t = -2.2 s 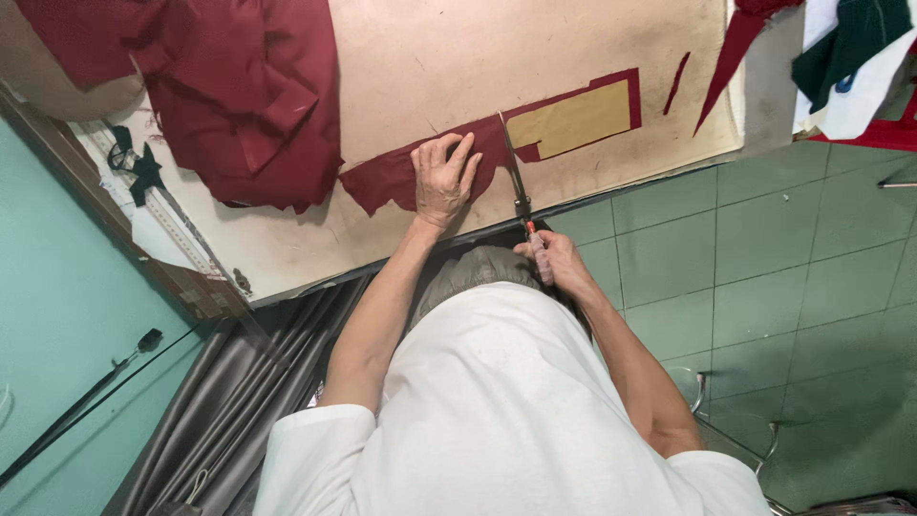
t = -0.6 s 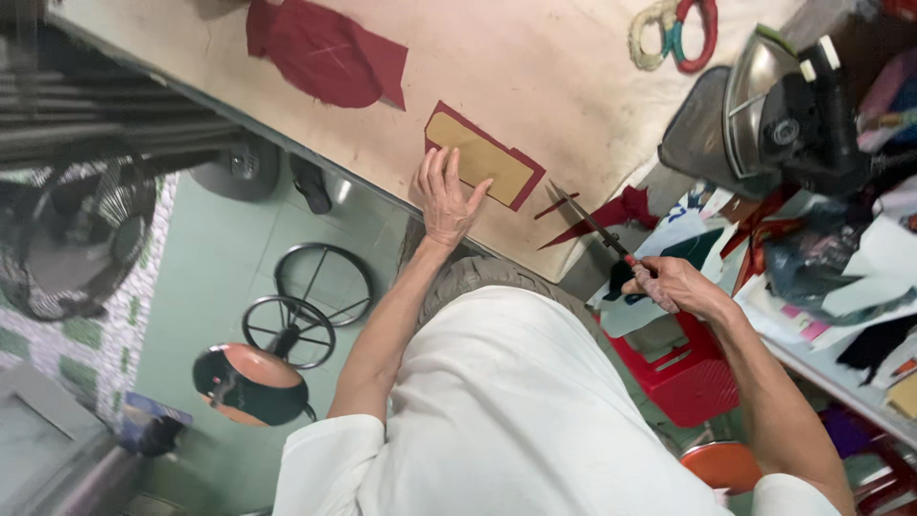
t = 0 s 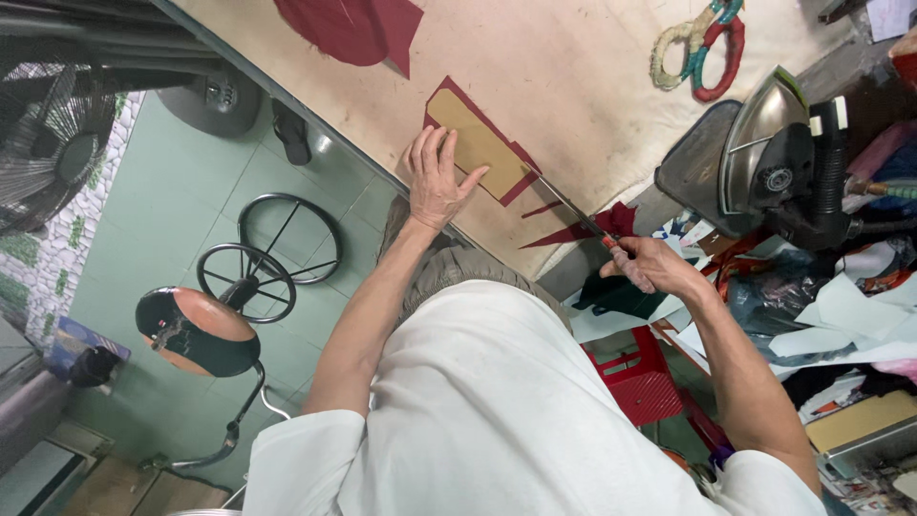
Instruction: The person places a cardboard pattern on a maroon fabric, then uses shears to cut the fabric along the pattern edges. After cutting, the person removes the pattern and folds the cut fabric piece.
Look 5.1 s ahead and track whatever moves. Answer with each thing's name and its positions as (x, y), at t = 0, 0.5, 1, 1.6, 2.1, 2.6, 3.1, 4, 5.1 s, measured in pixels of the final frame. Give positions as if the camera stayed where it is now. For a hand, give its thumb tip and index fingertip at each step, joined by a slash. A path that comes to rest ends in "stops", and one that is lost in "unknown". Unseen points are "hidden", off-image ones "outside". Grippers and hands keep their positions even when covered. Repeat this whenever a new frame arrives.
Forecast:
large shears with pink and orange wrapped handles: (596, 229) (592, 227) (586, 227) (584, 227) (575, 214) (565, 209) (552, 197) (530, 178) (521, 139)
right hand: (604, 259)/(608, 269) (604, 258)/(606, 269) (602, 259)/(602, 271) (597, 255)/(597, 269) (593, 248)/(596, 263) (583, 241)/(587, 259) (568, 229)/(570, 246) (542, 195)/(539, 212) (544, 156)/(551, 177)

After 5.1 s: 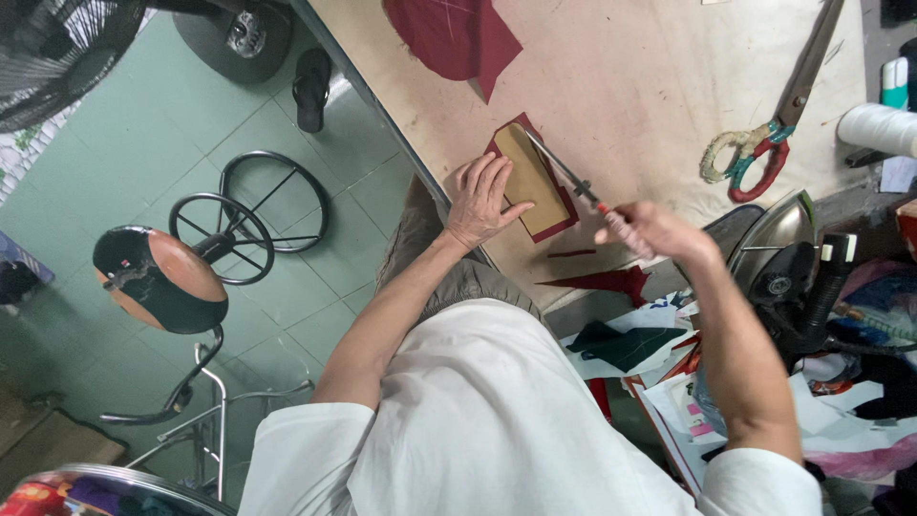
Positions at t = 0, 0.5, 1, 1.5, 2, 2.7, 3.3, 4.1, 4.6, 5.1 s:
large shears with pink and orange wrapped handles: (587, 193) (619, 159) (677, 159) stops
tan cardboard pattern: (532, 181) (529, 176) (547, 200) (538, 203) (538, 203) (538, 203) (536, 190) (572, 245) (580, 256) (643, 332)
rectangular maroon fabric piece: (533, 179) (529, 178) (547, 202) (537, 205) (537, 205) (537, 205) (534, 192) (566, 244) stops
maroon fabric piece with a curved edge: (450, 33) (450, 33) (450, 33) (450, 33) (450, 33) (450, 33) (450, 33) (450, 33) (476, 31) (538, 134)
triangular maroon fabric scrap: (603, 281) (603, 281) (603, 281) (614, 294) (586, 279) outside outside stops
long narrow maroon fabric trimming: (540, 143) (550, 139) (565, 175) (579, 218) (572, 250) hidden hidden hidden hidden hidden
left hand: (535, 204)/(511, 163) (533, 200)/(509, 159) (541, 139)/(553, 117) (587, 248)/(585, 244) (588, 293)/(589, 294) outside outside (523, 132)/(518, 125) (517, 107)/(518, 100) (526, 79)/(538, 66)
right hand: (601, 213)/(599, 233) (643, 187)/(637, 195) (646, 214)/(661, 209) (635, 292)/(632, 294) (591, 269)/(597, 263) (577, 308)/(580, 303) (553, 219)/(567, 234) (575, 255)/(584, 261) (561, 233)/(561, 232) (639, 347)/(642, 348)

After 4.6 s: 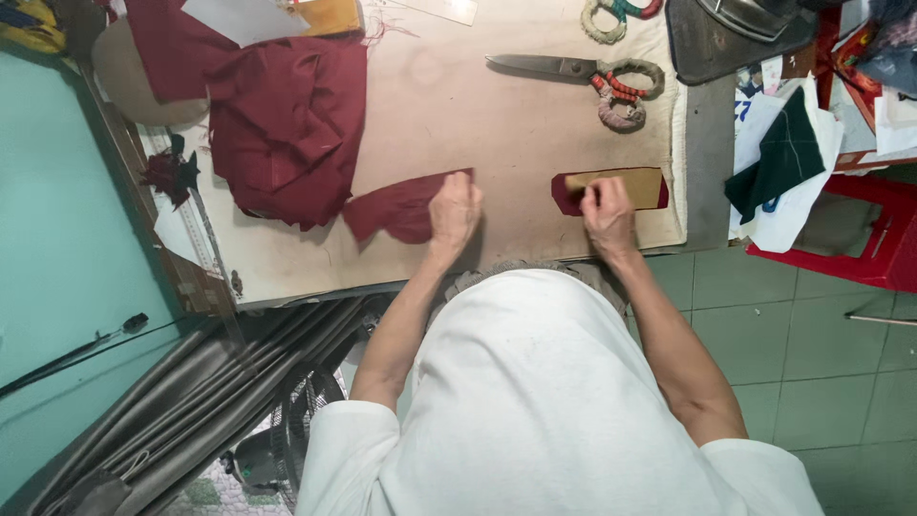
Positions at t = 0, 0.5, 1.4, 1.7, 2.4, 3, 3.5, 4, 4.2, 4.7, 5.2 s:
tan cardboard pattern: (619, 186) (726, 159) (690, 159) stops
rectangular maroon fabric piece: (603, 192) (603, 192) (614, 190) (539, 218) (473, 193) (480, 187) (479, 187) (478, 188) (477, 188) (479, 184) (587, 164)
maroon fabric piece with a curved edge: (405, 206) (481, 194) (464, 197) (457, 201) (457, 201) (457, 201) (457, 201) (457, 201) (457, 201) (464, 203) (469, 193)
left hand: (472, 190)/(468, 187) (451, 181)/(448, 170) (488, 209)/(487, 184) (522, 235)/(525, 203) (443, 194)/(438, 180) (435, 183)/(427, 181) (430, 180)/(423, 180) (428, 181)/(420, 181) (428, 182)/(420, 182) (417, 167)/(415, 170) (421, 193)/(410, 194)
right hand: (591, 193)/(590, 193) (743, 169)/(744, 167) (567, 201)/(570, 198) (551, 212)/(548, 195) (510, 179)/(520, 184) (527, 175)/(533, 175) (527, 171)/(532, 171) (529, 170)/(534, 169) (529, 170)/(533, 171) (545, 164)/(551, 163) (637, 178)/(644, 171)

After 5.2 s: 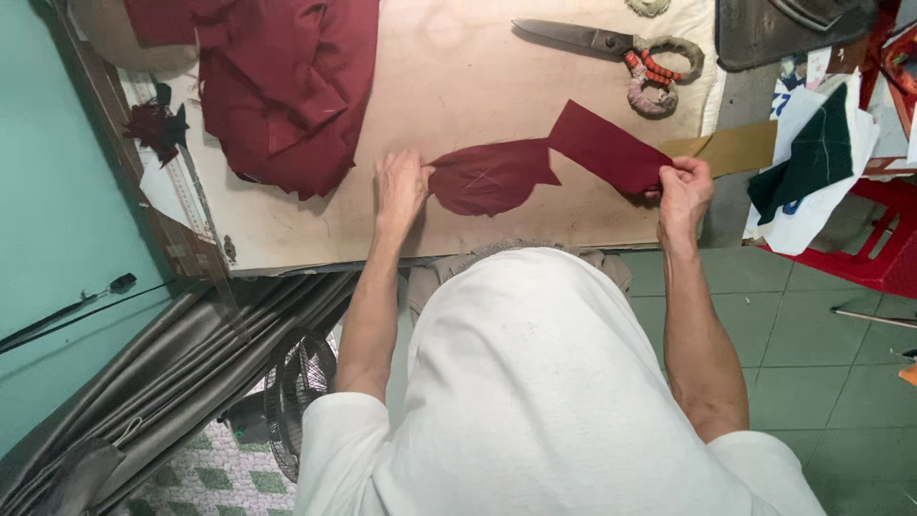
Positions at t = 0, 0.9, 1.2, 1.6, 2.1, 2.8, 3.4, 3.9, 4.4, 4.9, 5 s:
rectangular maroon fabric piece: (609, 149) (583, 150) (515, 179) (479, 172) (472, 170) stops
maroon fabric piece with a curved edge: (484, 176) (462, 199) stops
left hand: (430, 169)/(418, 168) (557, 191)/(578, 151) (483, 195)/(485, 177) (449, 186)/(447, 176) (428, 183)/(419, 180) stops
right hand: (661, 169)/(670, 162) (598, 184)/(596, 179) (575, 181)/(572, 173) (534, 174)/(536, 172) (521, 146)/(527, 147) stops

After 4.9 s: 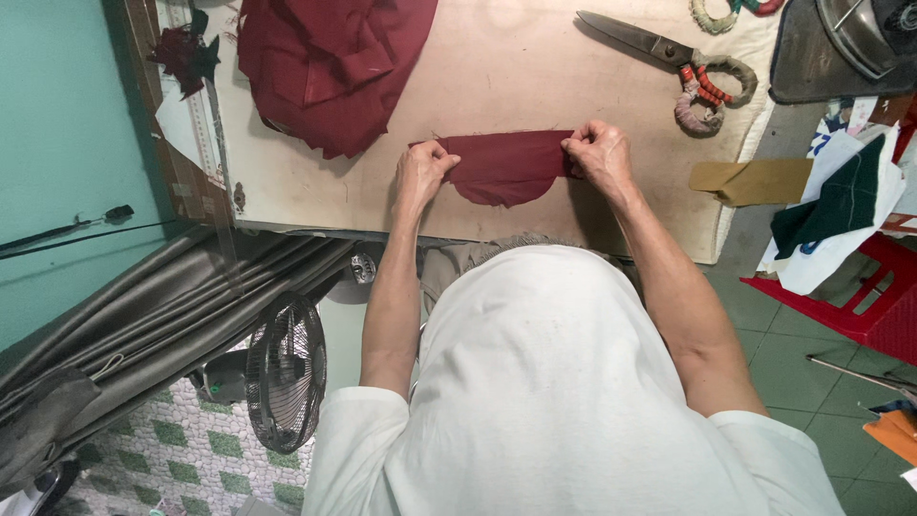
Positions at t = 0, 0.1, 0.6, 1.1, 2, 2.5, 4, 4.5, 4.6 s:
left hand: (457, 158)/(449, 162) (457, 158)/(449, 162) (469, 170)/(464, 172) (458, 160)/(452, 148) (437, 138)/(429, 131) (460, 147)/(451, 152) (455, 143)/(447, 148) stops
right hand: (567, 142)/(570, 144) (566, 143)/(569, 145) (565, 143)/(568, 144) (566, 144)/(570, 144) (565, 143)/(569, 145) (566, 143)/(570, 144) (565, 143)/(570, 144) (570, 140)/(576, 136) (582, 133)/(584, 130)

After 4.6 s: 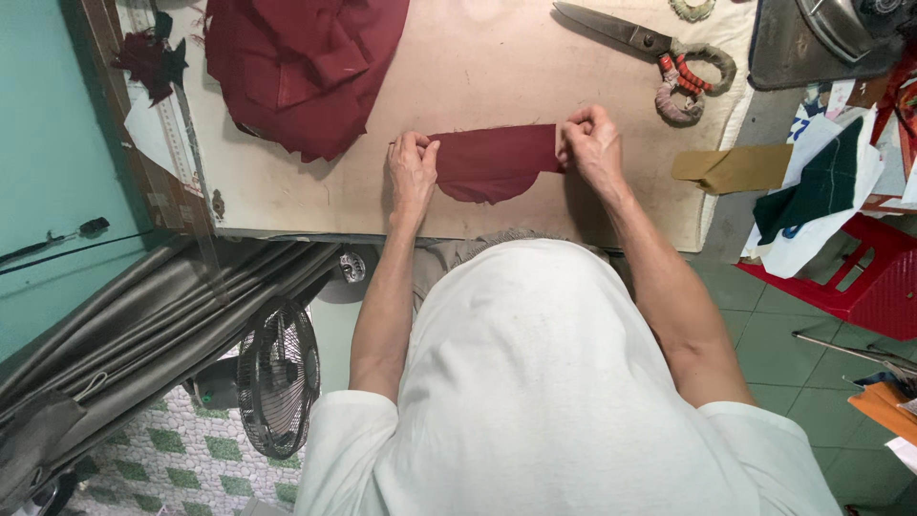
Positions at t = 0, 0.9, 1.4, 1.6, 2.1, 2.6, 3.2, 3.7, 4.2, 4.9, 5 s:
tan cardboard pattern: (732, 168) (732, 168) (732, 168) (732, 168) (745, 164) (580, 250) (534, 185) (538, 137) stops
rectangular maroon fabric piece: (491, 151) (486, 153) (527, 130) (534, 130) (526, 123) stops
maroon fabric piece with a curved edge: (487, 178) (487, 175) (525, 149) (539, 147) stops
left hand: (433, 141)/(425, 142) (438, 146)/(420, 136) (488, 89)/(480, 85) (496, 66)/(493, 57) (578, 214)/(577, 204) (561, 251)/(558, 246) (514, 171)/(522, 157) (513, 116)/(507, 104) stops
right hand: (562, 126)/(565, 123) (544, 135)/(551, 127) (587, 159)/(592, 145) (620, 157)/(624, 148) (702, 166)/(707, 164) (611, 237)/(599, 231) (568, 183)/(568, 189) (583, 158)/(586, 158) (588, 155)/(591, 159) (591, 159)/(595, 158) (594, 159)/(600, 156)

